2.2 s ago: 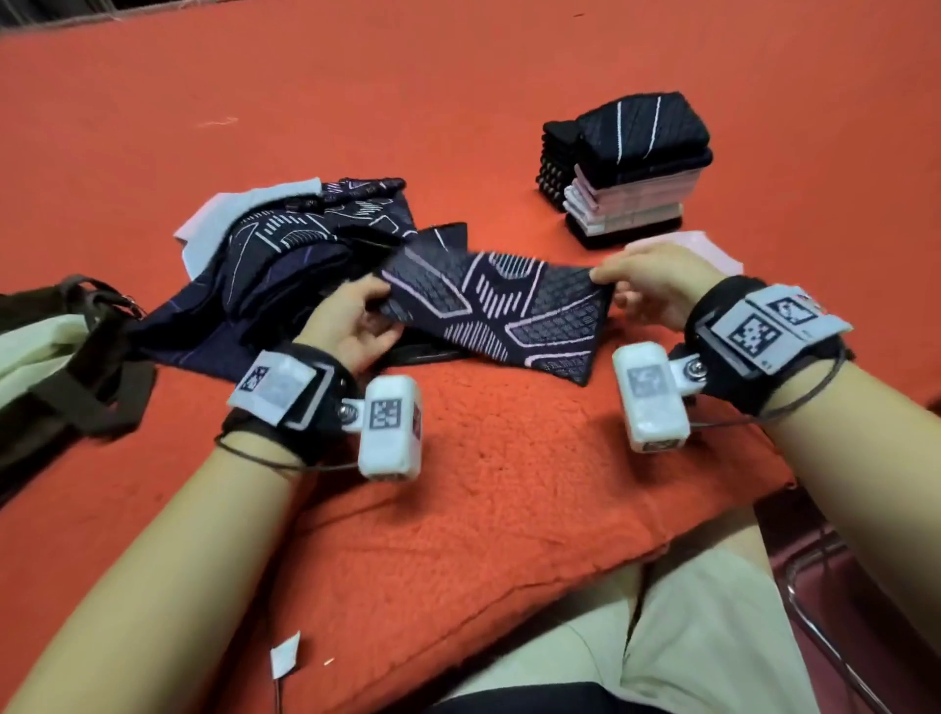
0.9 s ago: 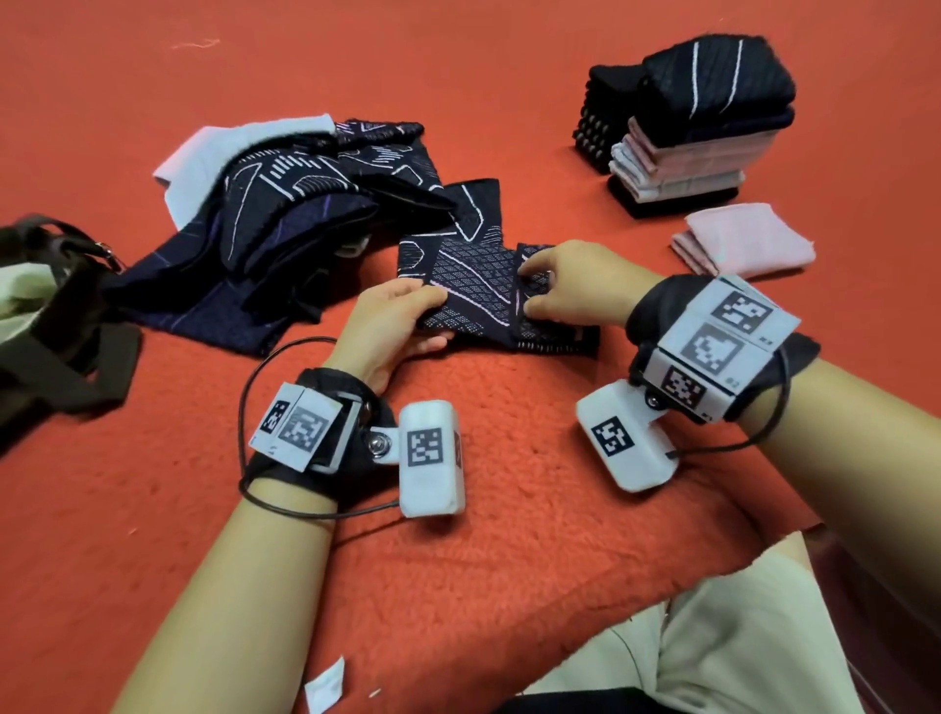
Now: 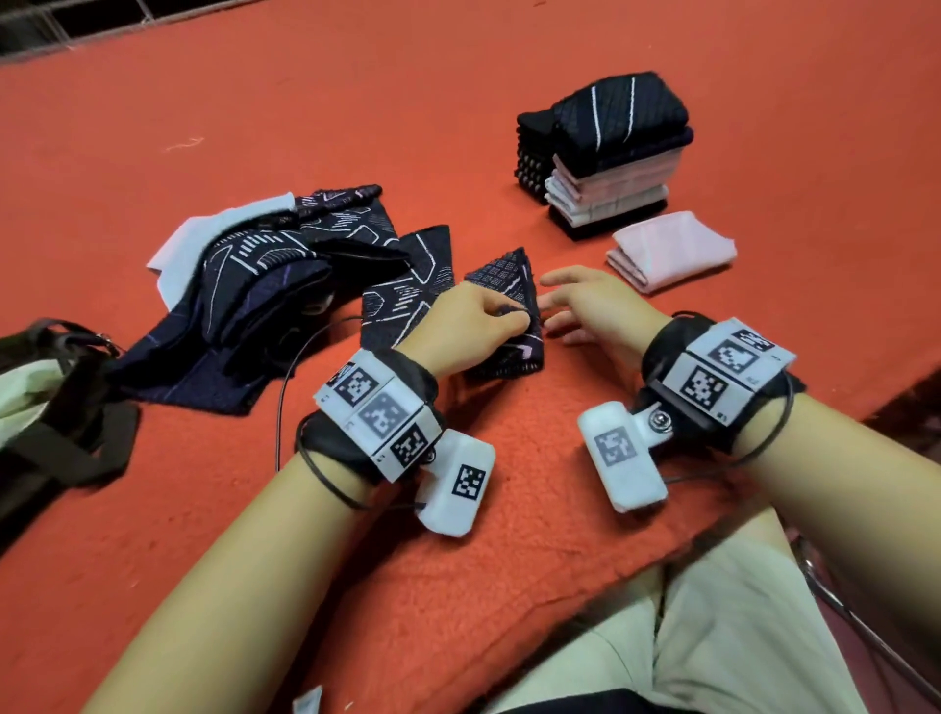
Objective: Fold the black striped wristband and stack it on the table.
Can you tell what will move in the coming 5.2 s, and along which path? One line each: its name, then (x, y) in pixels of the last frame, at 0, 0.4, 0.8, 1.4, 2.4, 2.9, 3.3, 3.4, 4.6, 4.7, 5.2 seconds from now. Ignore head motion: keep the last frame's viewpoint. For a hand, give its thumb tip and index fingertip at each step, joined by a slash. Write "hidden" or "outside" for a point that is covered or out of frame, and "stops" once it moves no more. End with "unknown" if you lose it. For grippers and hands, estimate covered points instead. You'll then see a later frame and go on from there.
black wristband with pale pink stripes: (507, 302) (504, 304) (506, 319) (551, 249) (685, 198) (664, 234) (666, 241) (666, 240) (686, 228) stops
left hand: (527, 316)/(532, 323) (514, 341)/(532, 341) (495, 323)/(480, 344) (530, 278)/(524, 260) (641, 201)/(619, 208) (635, 237)/(605, 226) (662, 250)/(641, 246) (662, 251)/(642, 247) (380, 322)/(357, 336) (393, 332)/(359, 358) (376, 312)/(353, 321)
right hand: (545, 297)/(530, 285) (505, 293)/(528, 315) (518, 303)/(541, 321) (584, 238)/(587, 242) (751, 187)/(763, 181) (714, 213)/(710, 198) (719, 222)/(695, 221) (720, 222)/(697, 221) (459, 278)/(462, 289) (448, 280)/(462, 291) (414, 252)/(435, 264)

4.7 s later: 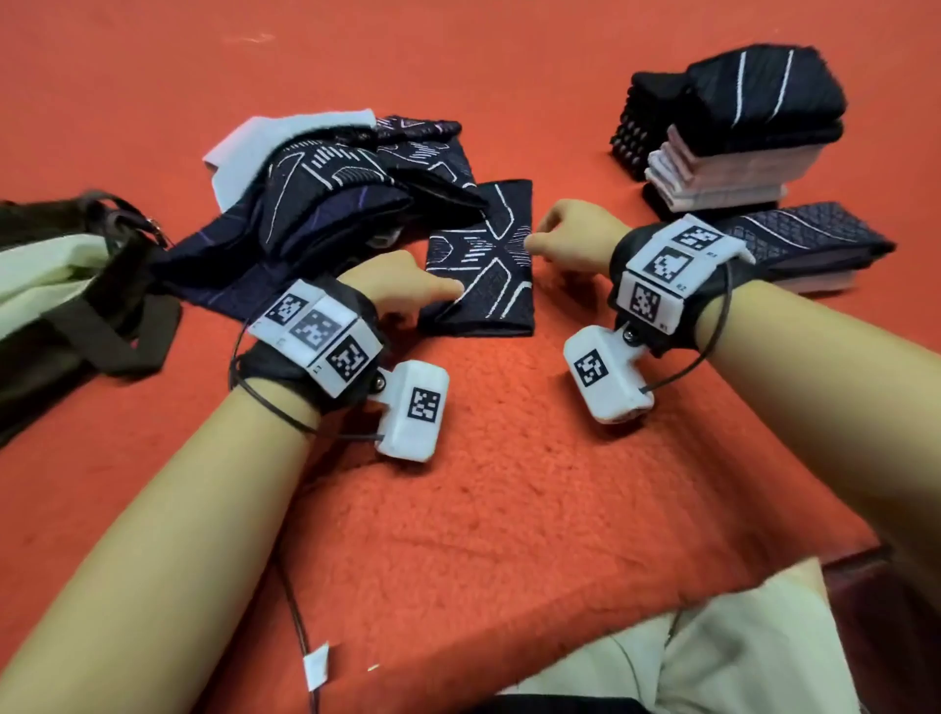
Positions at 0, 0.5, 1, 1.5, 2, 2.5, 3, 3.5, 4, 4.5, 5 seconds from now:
black wristband with white stripes: (482, 261) (479, 254) (517, 274) (518, 279) (505, 292) (473, 295) (480, 296) (530, 292) (547, 300) (529, 284) (591, 197)
left hand: (459, 285)/(420, 305) (446, 259)/(422, 264) (432, 245)/(430, 258) (426, 262)/(406, 254) (435, 275)/(435, 276) (433, 275)/(436, 275) (446, 270)/(445, 270) (522, 251)/(516, 260) (545, 250)/(543, 267) (540, 240)/(518, 255) (583, 154)/(580, 151)
right hand: (527, 240)/(540, 256) (493, 203)/(512, 221) (589, 259)/(587, 235) (626, 271)/(645, 261) (562, 243)/(552, 226) (480, 281)/(478, 283) (498, 323)/(494, 267) (540, 304)/(524, 278) (552, 300)/(570, 303) (553, 317)/(567, 317) (604, 229)/(591, 243)

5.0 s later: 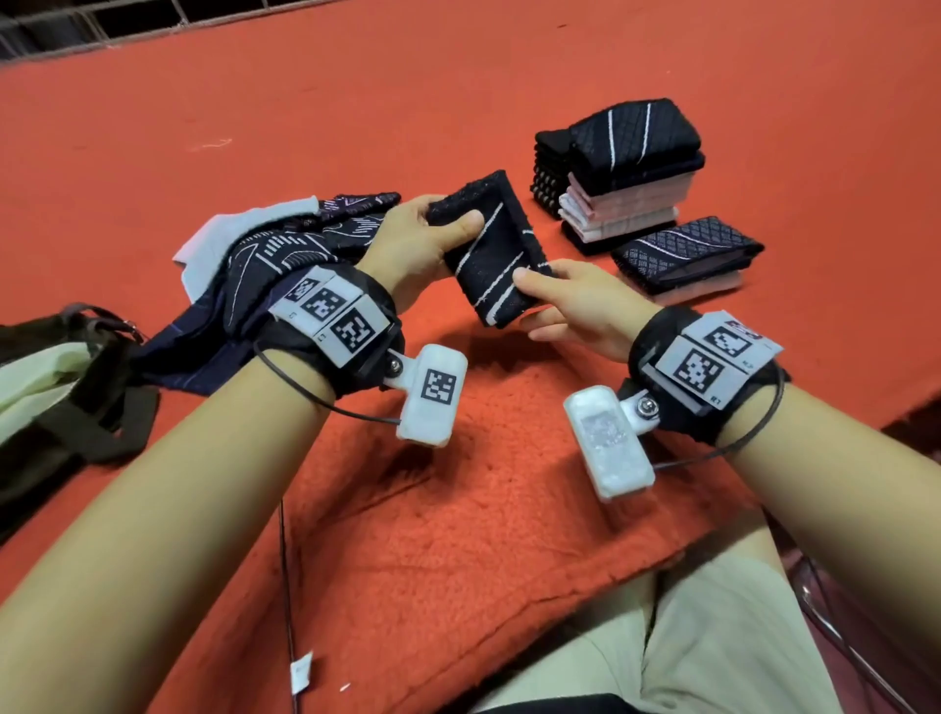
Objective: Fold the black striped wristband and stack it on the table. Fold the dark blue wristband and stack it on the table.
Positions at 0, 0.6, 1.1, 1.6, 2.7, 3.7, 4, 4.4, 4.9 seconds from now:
black wristband with white stripes: (493, 247) (588, 244) (666, 262) (694, 250) (673, 243) (668, 237) stops
dark blue wristband: (265, 306) (265, 306) (265, 306) (265, 306) (265, 306) (265, 306) (265, 306) (265, 306) (299, 297)
left hand: (480, 214)/(478, 212) (574, 190)/(550, 210) (659, 198)/(641, 242) (663, 176)/(695, 232) (634, 231)/(625, 239) (561, 215)/(563, 231) (403, 235)/(410, 248) (224, 289)/(227, 297) (274, 341)/(265, 299)
right hand: (511, 271)/(504, 283) (610, 236)/(614, 234) (709, 201)/(697, 259) (724, 204)/(708, 238) (717, 219)/(694, 216) (638, 207)/(613, 212) (495, 243)/(477, 249) (340, 290)/(347, 294) (329, 306)/(320, 278)

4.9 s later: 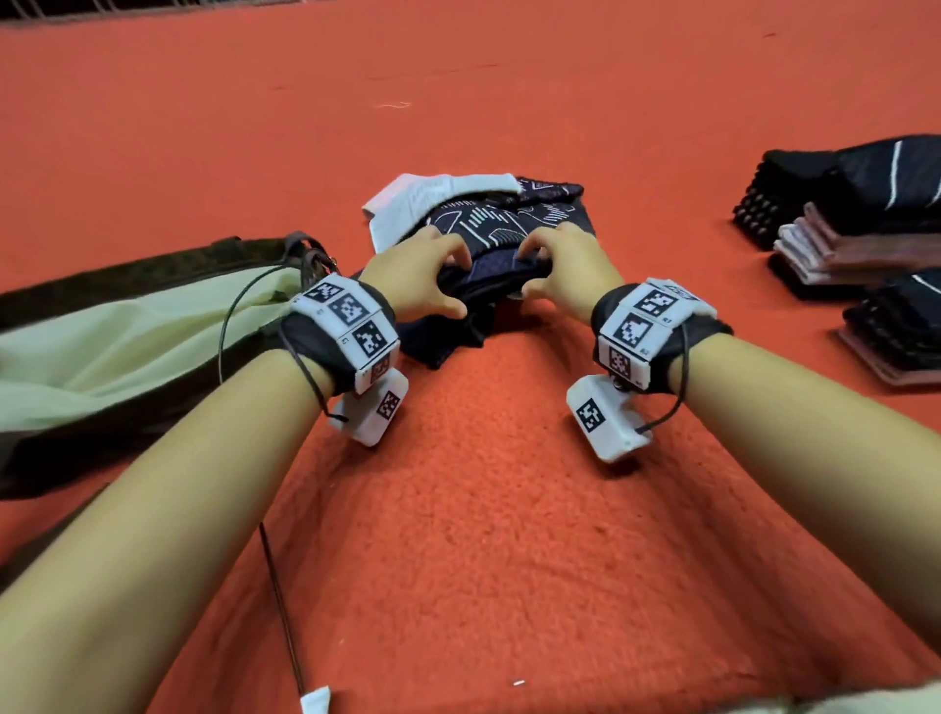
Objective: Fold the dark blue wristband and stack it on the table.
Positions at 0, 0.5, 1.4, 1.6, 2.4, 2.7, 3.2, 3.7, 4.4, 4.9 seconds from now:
dark blue wristband: (496, 272) (507, 199) (656, 99) (726, 160) (768, 231) (700, 321) (687, 392) (757, 408) (766, 409) (696, 390)
left hand: (466, 310)/(465, 267) (493, 194)/(484, 190) outside (666, 83)/(668, 87) (669, 311)/(670, 297) (624, 294)/(619, 301) (601, 331)/(602, 340) (752, 357)/(743, 352) (742, 438)/(741, 349) (669, 371)/(682, 300)
right hand: (523, 288)/(519, 258) (549, 118)/(545, 115) outside outside outside (841, 284)/(844, 327) (793, 377)/(834, 406) (794, 380)/(835, 410) (801, 391)/(832, 399) (707, 368)/(715, 357)

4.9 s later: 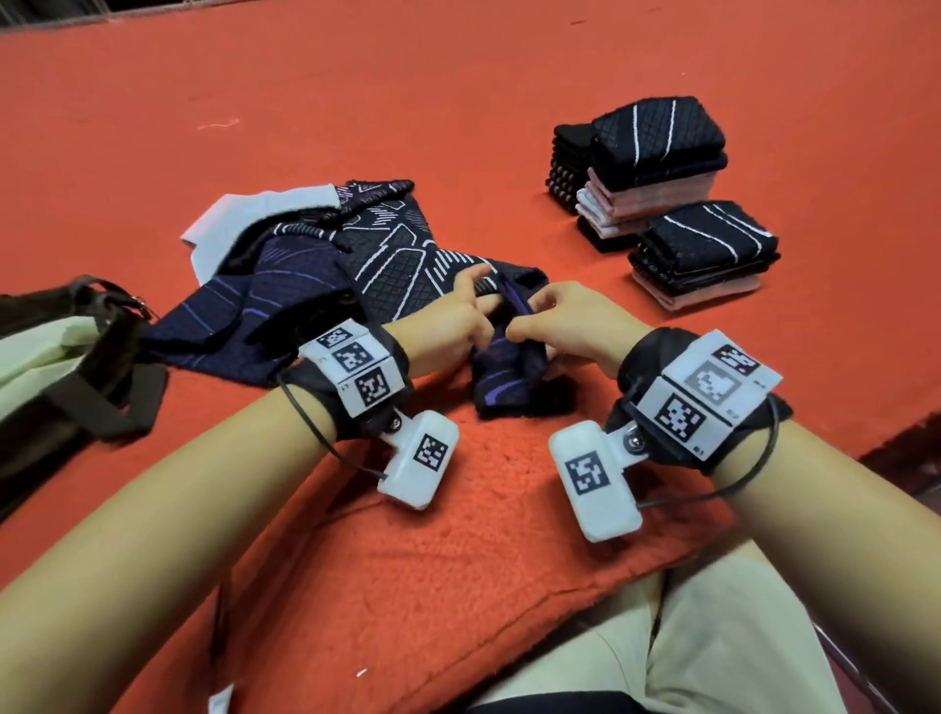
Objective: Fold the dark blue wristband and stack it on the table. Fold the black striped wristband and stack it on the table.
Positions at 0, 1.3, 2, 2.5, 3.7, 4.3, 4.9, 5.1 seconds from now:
dark blue wristband: (515, 353) (552, 252) (680, 210) (702, 213) (698, 224) (713, 218) stops
black wristband with white stripes: (434, 277) (434, 277) (434, 277) (434, 277) (434, 277) (434, 277) (452, 291) (452, 287)
left hand: (484, 342)/(492, 274) (500, 224)/(508, 222) (625, 213)/(624, 232) (683, 217)/(685, 227) (644, 207)/(634, 194) (430, 259)/(428, 268) (414, 365)/(414, 313) (410, 360)/(409, 314)
right hand: (507, 332)/(513, 321) (582, 276)/(573, 291) (746, 202)/(756, 202) (760, 197)/(757, 181) (776, 174)/(778, 173) (529, 240)/(528, 245) (480, 301)/(488, 257) (479, 282)/(482, 261)

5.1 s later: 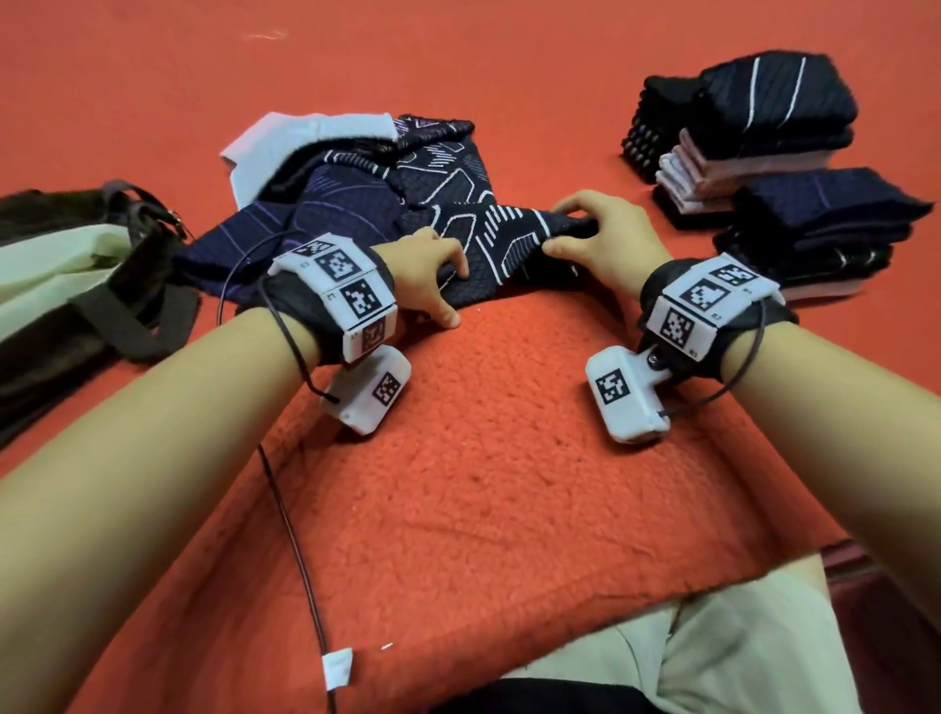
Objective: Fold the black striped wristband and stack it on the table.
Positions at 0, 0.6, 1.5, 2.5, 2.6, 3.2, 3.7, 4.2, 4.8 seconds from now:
black wristband with white stripes: (503, 246) (524, 179) (554, 293) (493, 298) (494, 298) (548, 289) (562, 295) (556, 289) (597, 199)
left hand: (455, 319)/(459, 269) (400, 77)/(410, 106) (440, 298)/(435, 292) (443, 289)/(444, 295) (444, 290)/(442, 295) (553, 268)/(541, 268) (558, 274)/(562, 290) (570, 230)/(525, 254) (549, 130)/(549, 147)
right hand: (544, 243)/(549, 220) (595, 179)/(607, 200) (622, 266)/(635, 261) (514, 287)/(506, 284) (516, 304)/(501, 282) (536, 329)/(535, 269) (566, 323)/(577, 270) (559, 327)/(567, 272) (616, 237)/(608, 239)

